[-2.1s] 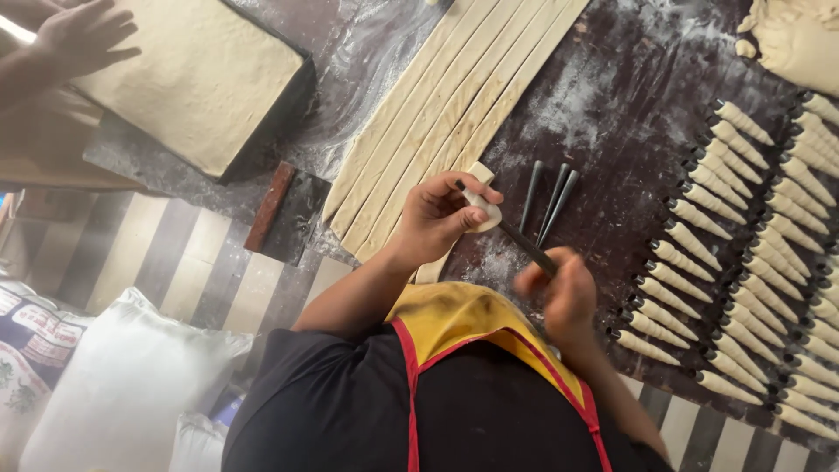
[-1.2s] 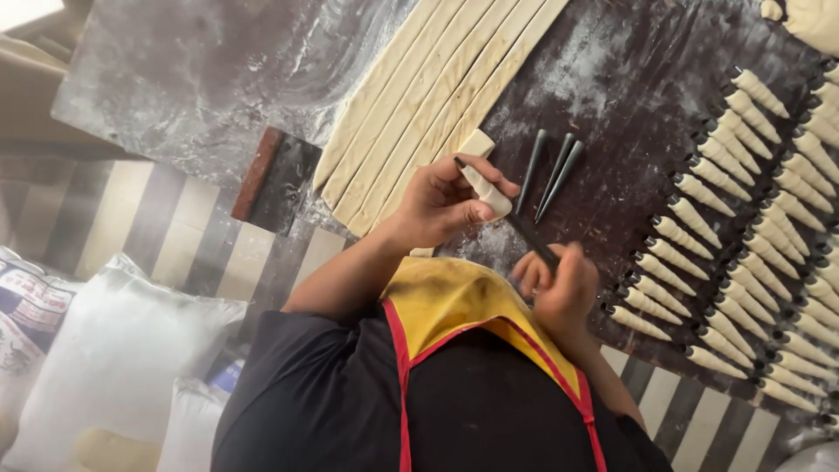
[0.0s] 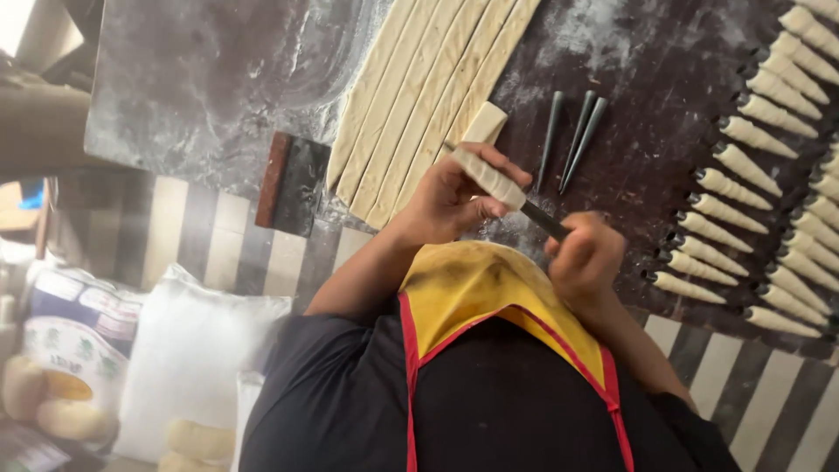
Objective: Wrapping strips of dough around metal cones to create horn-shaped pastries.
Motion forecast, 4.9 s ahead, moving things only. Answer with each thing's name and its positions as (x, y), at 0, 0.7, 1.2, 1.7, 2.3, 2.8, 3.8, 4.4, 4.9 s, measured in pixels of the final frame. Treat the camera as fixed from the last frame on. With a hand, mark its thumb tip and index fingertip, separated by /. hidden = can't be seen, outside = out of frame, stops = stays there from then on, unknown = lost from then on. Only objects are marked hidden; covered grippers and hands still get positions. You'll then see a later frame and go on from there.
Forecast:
metal cone mold: (509, 195) (505, 200) (493, 194) (497, 197) (489, 187) (480, 184) (505, 181) (541, 193) (577, 206)
long dough strip: (481, 131) (492, 139) (497, 139) (495, 138) (496, 138) (491, 137) (495, 131) (490, 139) (484, 138)
left hand: (499, 211)/(503, 168) (507, 220)/(504, 174) (504, 224)/(500, 179) (507, 231)/(502, 174) (510, 229)/(503, 162) (513, 232)/(505, 160) (519, 227)/(495, 137) (524, 229)/(522, 164) (500, 223)/(503, 212)
right hand: (586, 225)/(562, 237) (559, 236)/(540, 244) (542, 236)/(546, 228) (579, 216)/(549, 249) (554, 224)/(549, 227) (562, 212)/(532, 234) (581, 213)/(549, 264) (527, 238)/(524, 184) (558, 257)/(564, 221)

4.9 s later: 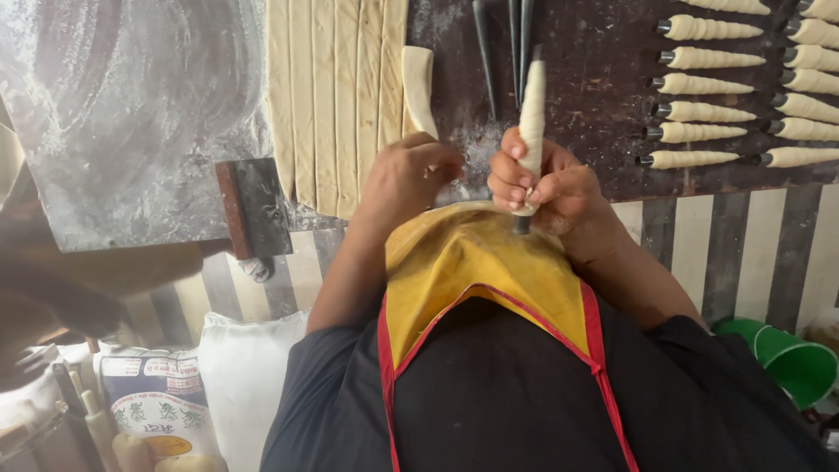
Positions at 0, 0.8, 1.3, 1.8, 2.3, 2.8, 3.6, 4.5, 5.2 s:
metal cone mold: (531, 138) (573, 125) (594, 90) outside hidden hidden hidden hidden hidden
metal cone mold: (526, 39) (526, 39) (526, 39) (526, 39) (526, 39) (526, 39) (550, 52) (525, 156) (484, 195)
long dough strip: (418, 92) (413, 99) (413, 99) (413, 99) (413, 99) (413, 99) (420, 102) (410, 156) (412, 161)
left hand: (462, 180)/(461, 168) (538, 173)/(534, 163) (540, 149)/(530, 119) outside unknown
right hand: (527, 200)/(522, 159) (571, 156)/(555, 134) (557, 118)/(577, 80) (618, 20)/(625, 18) (597, 44)/(601, 34) (564, 20)/outside (546, 90)/(569, 58) (531, 132)/(515, 144) (500, 188)/(481, 160)

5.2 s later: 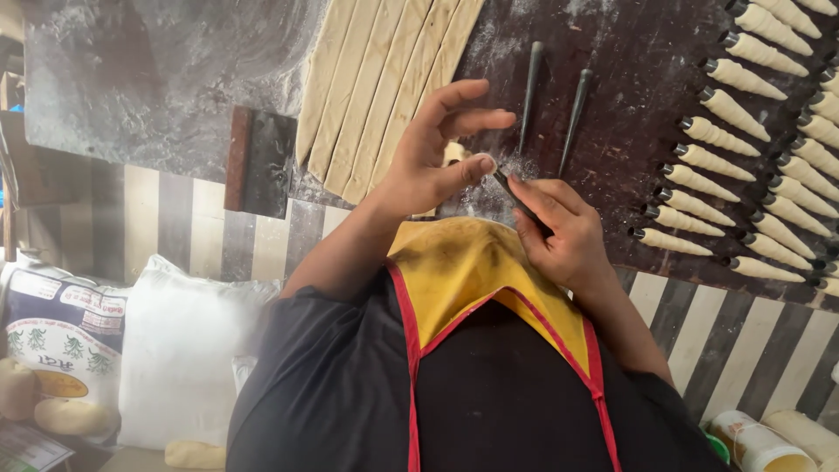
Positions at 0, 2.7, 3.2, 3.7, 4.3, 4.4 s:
metal cone mold: (523, 206) (530, 183) (539, 182) (548, 176) (545, 184) (556, 178)
long dough strip: (452, 155) (501, 164) (501, 169) (497, 165) (497, 175) (504, 169)
left hand: (492, 163)/(481, 88) (500, 183)/(516, 150) (500, 190)/(510, 153) (509, 197)/(518, 160) (514, 206)/(528, 172) (517, 208)/(531, 171)
right hand: (516, 210)/(511, 177) (568, 213)/(556, 222) (568, 217)/(571, 224) (559, 212)/(554, 219) (581, 195)/(538, 233) (572, 210)/(543, 213)

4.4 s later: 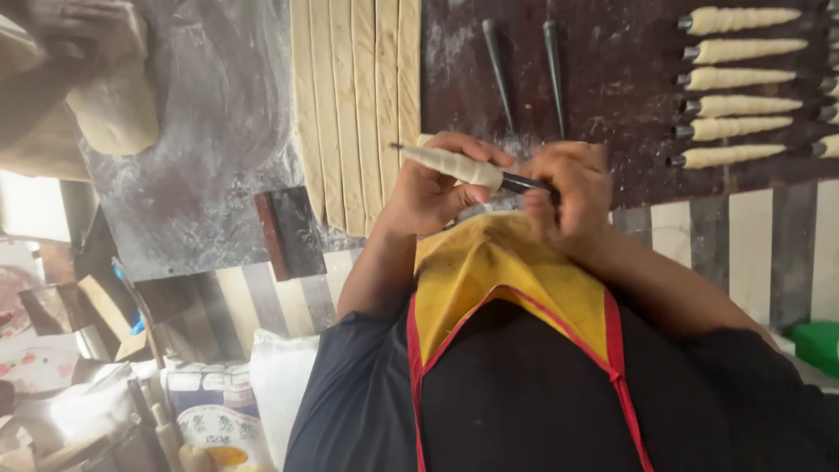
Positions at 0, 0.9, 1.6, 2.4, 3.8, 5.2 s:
metal cone mold: (475, 172) (471, 159) (468, 169) (470, 157) (543, 153) (648, 65)
long dough strip: (459, 168) (471, 155) (477, 169) (427, 164) (461, 156) (417, 158)
left hand: (482, 201)/(480, 162) (497, 193)/(488, 143) (497, 207)/(488, 141) (497, 200)/(491, 134) (523, 211)/(522, 173) (593, 106)/(596, 104)
right hand: (538, 182)/(526, 189) (533, 157)/(534, 199) (541, 170)/(503, 198) (545, 152)/(485, 182) (531, 196)/(520, 158) (648, 114)/(629, 75)

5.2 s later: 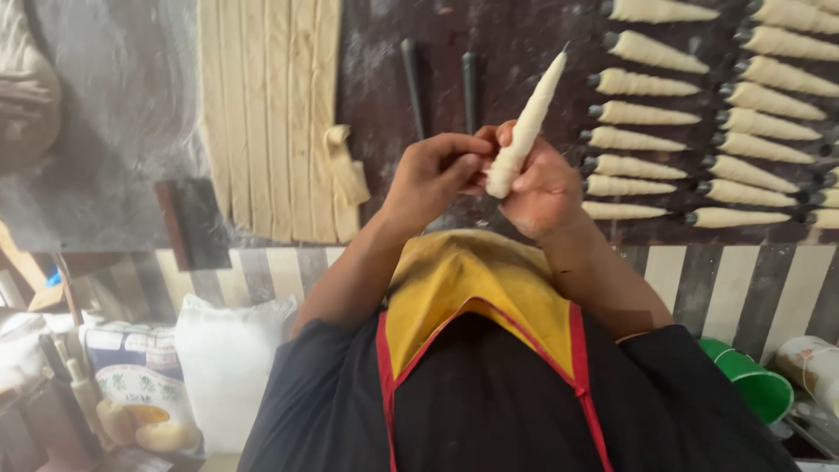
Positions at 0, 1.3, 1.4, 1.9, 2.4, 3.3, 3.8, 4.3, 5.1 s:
metal cone mold: (471, 92) (471, 92) (471, 92) (471, 92) (502, 157) (324, 179) (379, 98) (377, 208) (381, 239)
long dough strip: (345, 168) (345, 168) (345, 168) (345, 168) (338, 153) (156, 295) (210, 297) (303, 143) (334, 152)
right hand: (519, 180)/(506, 138) (487, 36)/(490, 24) (479, 46)/(482, 38) (435, 106)/(435, 70) (533, 134)/(547, 122) (305, 206)/(317, 194) (378, 158)/(389, 145) (400, 235)/(386, 210) (391, 252)/(389, 221)

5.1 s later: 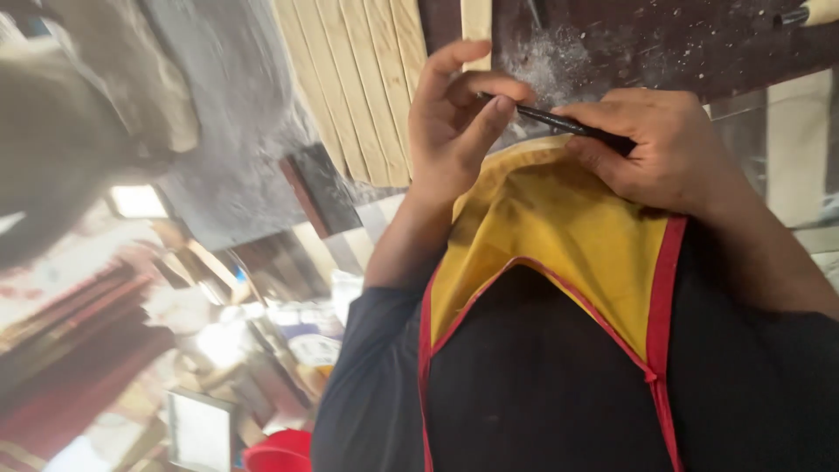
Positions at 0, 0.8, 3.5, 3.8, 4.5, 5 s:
metal cone mold: (561, 123) (459, 96) (482, 83) (503, 77) (476, 85) (457, 88)
long dough strip: (477, 33) (511, 7) (389, 123) (409, 97) (403, 92) (418, 77)
left hand: (504, 104)/(482, 60) (444, 67)/(440, 56) (438, 167)/(428, 125) (462, 152)/(443, 107) (473, 152)/(450, 105) (466, 162)/(446, 102)
right hand: (564, 146)/(557, 106) (546, 94)/(541, 91) (582, 71)/(594, 139) (533, 129)/(571, 128) (510, 154)/(529, 127) (514, 130)/(539, 132)

